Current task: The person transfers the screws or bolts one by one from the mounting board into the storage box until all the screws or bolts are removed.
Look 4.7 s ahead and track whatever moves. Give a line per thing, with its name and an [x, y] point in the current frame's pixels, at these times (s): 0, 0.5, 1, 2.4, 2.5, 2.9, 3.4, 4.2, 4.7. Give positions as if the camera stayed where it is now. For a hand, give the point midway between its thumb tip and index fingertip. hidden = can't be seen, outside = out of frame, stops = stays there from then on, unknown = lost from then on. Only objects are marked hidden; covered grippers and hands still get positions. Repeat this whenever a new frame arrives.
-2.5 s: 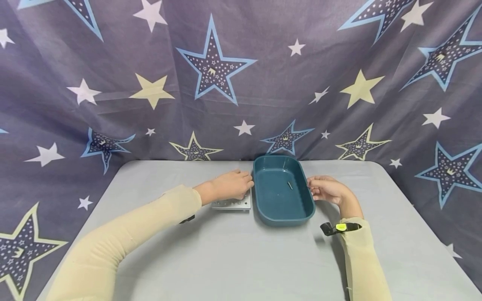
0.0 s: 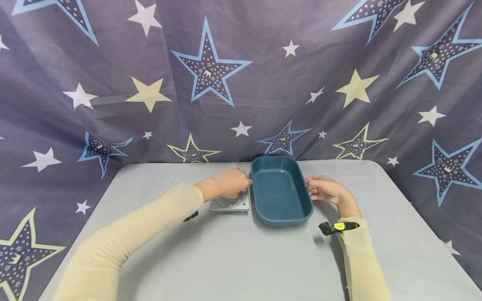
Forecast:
left hand: [239, 189] [238, 188] [236, 186] [243, 179] [243, 179] [244, 179] [252, 178] [263, 167] [273, 167]

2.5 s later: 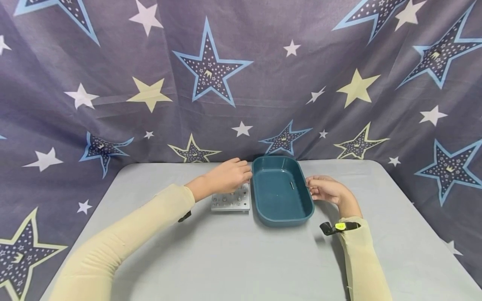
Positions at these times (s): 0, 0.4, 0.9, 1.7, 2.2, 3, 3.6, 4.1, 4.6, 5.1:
small silver screw: hidden hidden hidden hidden [285, 170] [282, 174] [287, 176] [286, 180] [284, 183] [285, 186]
left hand: [243, 179] [245, 179] [252, 178] [264, 167] [274, 167] [275, 170] [279, 171] [278, 175] [276, 179] [277, 180]

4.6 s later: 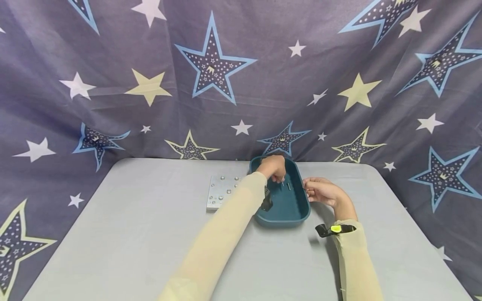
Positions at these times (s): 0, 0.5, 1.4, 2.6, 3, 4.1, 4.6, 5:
left hand: [274, 179] [275, 181] [274, 183] [276, 171] [272, 155] [234, 192] [228, 198] [225, 198]

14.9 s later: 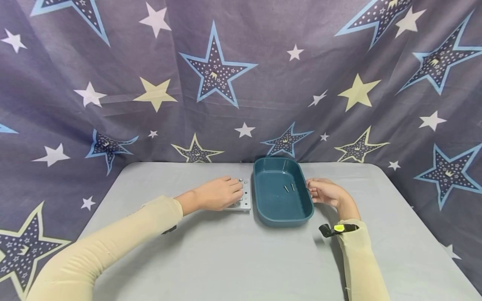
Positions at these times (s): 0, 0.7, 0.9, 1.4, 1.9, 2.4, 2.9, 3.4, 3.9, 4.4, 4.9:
small silver screw: hidden hidden hidden hidden hidden hidden hidden [261, 173] [266, 171] [276, 172] [282, 173]
left hand: [232, 196] [235, 194] [235, 193] [240, 184] [245, 180] [249, 177] [255, 174] [257, 167] [262, 166] [271, 163] [277, 165]

